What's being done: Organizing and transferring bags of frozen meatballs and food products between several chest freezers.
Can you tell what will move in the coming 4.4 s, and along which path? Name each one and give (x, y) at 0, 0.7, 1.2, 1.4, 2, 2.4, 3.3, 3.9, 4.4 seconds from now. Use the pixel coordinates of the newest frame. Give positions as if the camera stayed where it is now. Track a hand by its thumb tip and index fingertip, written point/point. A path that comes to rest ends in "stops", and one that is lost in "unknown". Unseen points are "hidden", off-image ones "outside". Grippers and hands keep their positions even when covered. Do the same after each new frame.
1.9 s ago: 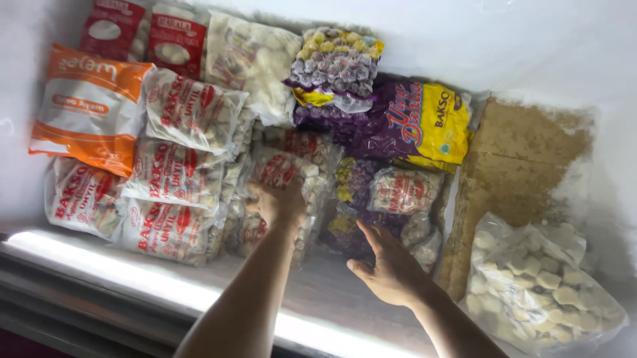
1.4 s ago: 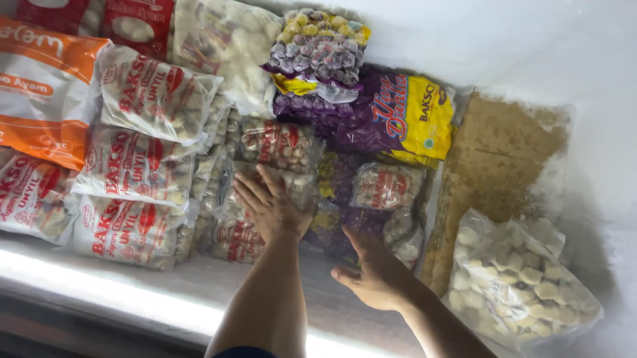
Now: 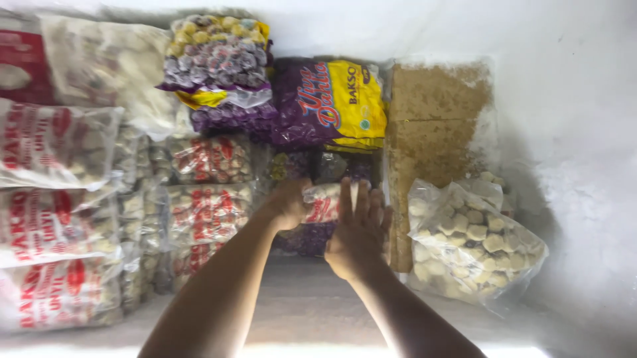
clear meatball bag with red Bakso Unyil print: (328, 202) (236, 222) (239, 248) (249, 249) (193, 288) (143, 284) (153, 286) stops
clear meatball bag with red Bakso Unyil print: (350, 219) (350, 219) (350, 219) (350, 219) (350, 219) (350, 219) (344, 231) (310, 197) (308, 235)
left hand: (311, 209)/(311, 193) (228, 245)/(234, 202) (223, 219)/(242, 209) (229, 225)/(231, 206) (148, 244)/(151, 232) (178, 222)/(187, 217) (339, 266)/(314, 207) (311, 213)/(318, 185) (310, 202)/(320, 188)
right hand: (335, 245)/(349, 180) (261, 246)/(261, 209) (262, 253)/(260, 216) (275, 242)/(273, 224) (201, 287)/(228, 265) (207, 271)/(175, 268) (359, 251)/(359, 238) (313, 212)/(303, 198) (324, 203)/(314, 198)

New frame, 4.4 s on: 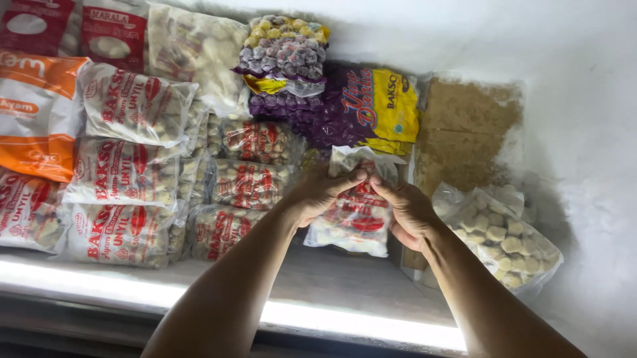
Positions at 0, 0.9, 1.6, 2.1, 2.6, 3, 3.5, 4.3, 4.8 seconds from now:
clear meatball bag with red Bakso Unyil print: (355, 204) (345, 173) (357, 212) (248, 199) (247, 206) (234, 208) stops
clear meatball bag with red Bakso Unyil print: (363, 225) (363, 225) (363, 225) (363, 225) (349, 202) (378, 211) (312, 220) (313, 212) (320, 219)
left hand: (364, 174)/(367, 168) (306, 152)/(321, 155) (334, 188)/(324, 189) (256, 184)/(235, 148) (255, 187)/(249, 157) (260, 185)/(253, 156) (302, 209)/(289, 167) (312, 204)/(309, 188) (316, 215)/(320, 194)
right hand: (375, 176)/(362, 174) (367, 188)/(366, 182) (364, 200)/(361, 197) (263, 188)/(286, 179) (332, 216)/(344, 183) (372, 212)/(378, 212) (354, 213)/(350, 208) (327, 191)/(319, 194) (342, 188)/(333, 201)

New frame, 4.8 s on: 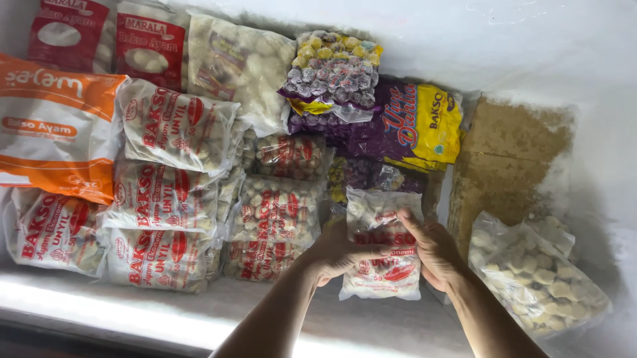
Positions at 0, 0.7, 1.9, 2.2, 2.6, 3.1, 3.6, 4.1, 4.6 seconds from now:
clear meatball bag with red Bakso Unyil print: (382, 244) (379, 206) (279, 153) (276, 154) (289, 165) stops
left hand: (389, 247)/(384, 218) (359, 204)/(351, 188) (301, 227)/(275, 195) (300, 227)/(280, 196) (324, 226)/(284, 185) (384, 339)/(370, 311) outside outside outside
right hand: (408, 212)/(390, 220) (399, 221)/(395, 202) (260, 190)/(252, 159) (257, 187)/(252, 157) (353, 270)/(381, 226) outside/(417, 344) outside outside outside

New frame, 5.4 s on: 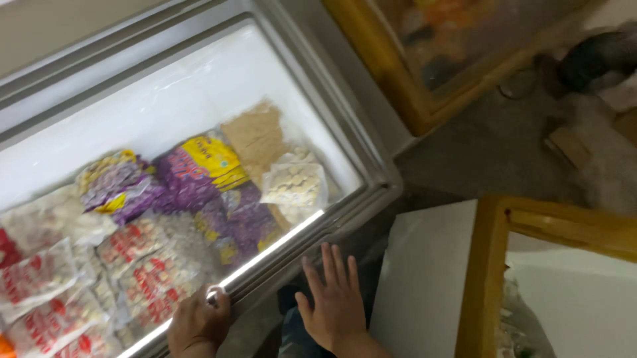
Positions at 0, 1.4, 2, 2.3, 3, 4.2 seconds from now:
left hand: (219, 299)/(213, 294) (552, 347)/(541, 337) (498, 329)/(493, 301) (500, 337)/(502, 311) outside outside
right hand: (299, 293)/(308, 258) (453, 356)/(458, 353) outside outside outside outside

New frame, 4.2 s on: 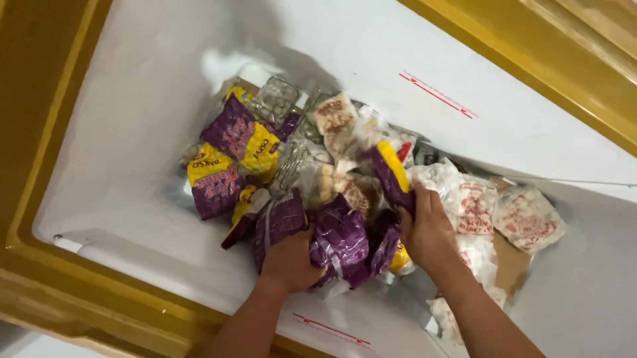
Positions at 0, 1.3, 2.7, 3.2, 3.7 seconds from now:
bunch of purple and yellow meatball bags: (323, 242) (299, 237) (265, 262) outside hidden
purple and yellow Bakso bag: (394, 181) (340, 176) (376, 201) (384, 183) (122, 278)
left hand: (326, 266)/(315, 235) (304, 280)/(296, 243) (254, 282)/(252, 241) outside outside
right hand: (404, 207)/(417, 182) (356, 250)/(357, 228) (356, 264)/(362, 248) (360, 313)/(363, 272) outside/(176, 356)

